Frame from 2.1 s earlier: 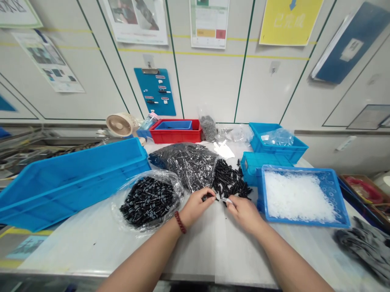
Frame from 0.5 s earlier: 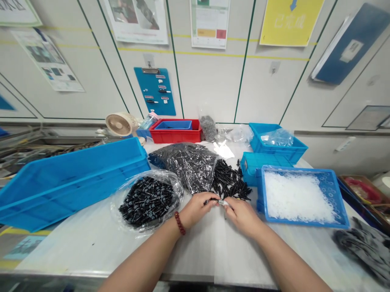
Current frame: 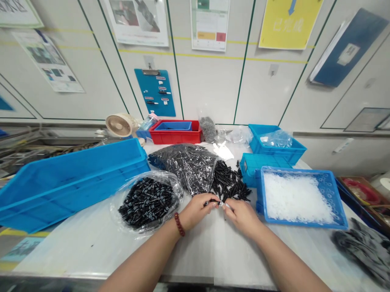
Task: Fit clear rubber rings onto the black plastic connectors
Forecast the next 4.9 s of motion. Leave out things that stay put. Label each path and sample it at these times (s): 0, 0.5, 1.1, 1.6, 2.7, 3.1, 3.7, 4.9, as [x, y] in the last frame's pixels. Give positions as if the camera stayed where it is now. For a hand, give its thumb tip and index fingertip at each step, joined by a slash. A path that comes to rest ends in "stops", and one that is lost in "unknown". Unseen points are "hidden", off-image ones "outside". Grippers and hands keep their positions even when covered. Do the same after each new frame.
white marker pen: [226, 206] [227, 206] [229, 205] [229, 200] [219, 204] [220, 202] [222, 199] [241, 203]
handful of black plastic connectors: [211, 202] [211, 201] [209, 199] [206, 193] [202, 198] [204, 197] [200, 193] [208, 199]
left hand: [216, 202]/[220, 202] [217, 203]/[221, 203] [216, 201]/[220, 201] [212, 193]/[213, 195] [214, 200]/[209, 201] [217, 195]/[213, 200] [213, 190]/[211, 193] [219, 201]/[220, 202]
right hand: [225, 206]/[227, 214] [223, 206]/[229, 215] [225, 205]/[230, 213] [229, 200]/[228, 206] [221, 206]/[221, 207] [223, 204]/[225, 207] [225, 201]/[224, 198] [238, 197]/[237, 209]

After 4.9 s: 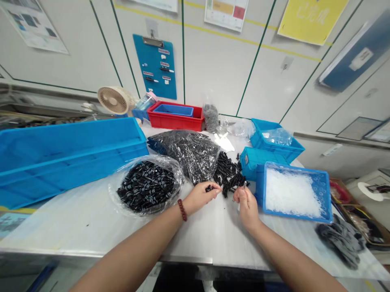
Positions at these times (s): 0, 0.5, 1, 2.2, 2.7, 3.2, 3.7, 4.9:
white marker pen: [243, 195] [247, 197] [248, 193] [225, 187] [230, 183] [229, 187] [230, 192] [225, 199]
handful of black plastic connectors: [210, 188] [211, 191] [214, 196] [210, 189] [211, 192] [210, 190] [206, 186] [212, 196]
left hand: [221, 191]/[221, 192] [220, 193]/[223, 196] [224, 199]/[226, 200] [210, 195]/[205, 191] [214, 194]/[208, 190] [208, 193]/[208, 193] [213, 186]/[215, 186] [216, 197]/[219, 196]
right hand: [241, 189]/[238, 200] [245, 193]/[242, 203] [249, 186]/[242, 193] [226, 190]/[222, 180] [229, 186]/[226, 178] [228, 187]/[228, 194] [228, 190]/[231, 199] [222, 199]/[225, 207]

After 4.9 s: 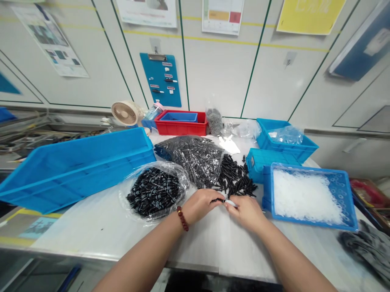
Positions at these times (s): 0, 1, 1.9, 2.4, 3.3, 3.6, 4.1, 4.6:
white marker pen: [231, 203] [229, 204] [232, 203] [237, 191] [235, 194] [234, 194] [233, 197] [231, 204]
handful of black plastic connectors: [217, 200] [215, 200] [216, 199] [212, 192] [219, 201] [217, 199] [210, 189] [213, 197]
left hand: [221, 201]/[225, 200] [219, 198]/[224, 201] [220, 200]/[224, 200] [221, 194]/[216, 197] [217, 203]/[219, 201] [213, 202]/[214, 202] [216, 191]/[216, 194] [220, 201]/[219, 201]
right hand: [228, 203]/[232, 211] [227, 205]/[229, 209] [227, 203]/[232, 210] [235, 192]/[237, 187] [232, 194]/[230, 191] [233, 194]/[233, 202] [231, 198]/[233, 206] [229, 204]/[231, 210]

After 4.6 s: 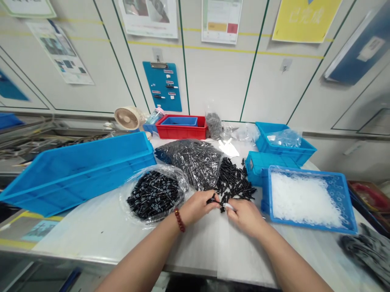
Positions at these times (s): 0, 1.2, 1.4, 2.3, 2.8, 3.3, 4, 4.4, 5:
white marker pen: [230, 207] [230, 206] [231, 208] [233, 199] [234, 196] [235, 193] [232, 201] [229, 203] [229, 201]
handful of black plastic connectors: [212, 200] [213, 200] [213, 200] [173, 174] hidden hidden hidden hidden hidden
handful of black plastic connectors: hidden hidden hidden hidden hidden [217, 187] [217, 195] stops
left hand: [218, 204]/[218, 203] [219, 203]/[221, 206] [218, 203]/[221, 206] [185, 174]/[184, 177] [179, 179]/[183, 179] [218, 189]/[221, 190] [220, 197]/[222, 199] [222, 202]/[223, 202] [220, 198]/[225, 200]
right hand: [228, 207]/[230, 212] [227, 207]/[229, 213] [225, 206]/[229, 214] [228, 198]/[235, 208] [231, 196]/[233, 204] [234, 194]/[232, 199] [231, 202]/[232, 208] [230, 206]/[230, 211] [230, 204]/[228, 209]

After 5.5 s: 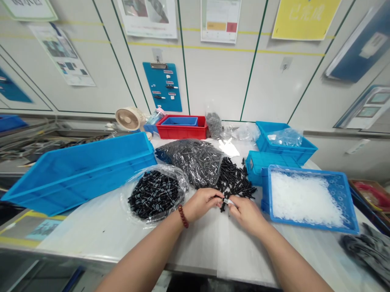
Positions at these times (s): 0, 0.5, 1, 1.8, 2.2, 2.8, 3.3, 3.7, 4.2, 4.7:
handful of black plastic connectors: [218, 197] [217, 198] [215, 194] [222, 203] [212, 188] [216, 192] [217, 197] [218, 197] [217, 197] [215, 194]
left hand: [220, 199]/[224, 200] [221, 200]/[225, 202] [219, 198]/[223, 198] [217, 205]/[221, 204] [217, 190]/[220, 191] [222, 195]/[223, 195] [221, 199]/[226, 198] [221, 199]/[226, 200] [221, 199]/[226, 199] [221, 197]/[224, 196]

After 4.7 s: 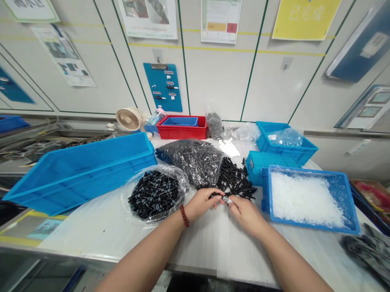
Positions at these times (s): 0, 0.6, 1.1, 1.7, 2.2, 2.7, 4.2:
white marker pen: [229, 200] [229, 202] [229, 203] [237, 197] [237, 200] [237, 201] [234, 204]
right hand: [231, 204]/[227, 209] [231, 205]/[228, 211] [230, 204]/[231, 212] [232, 199]/[234, 204] [230, 200]/[232, 206] stops

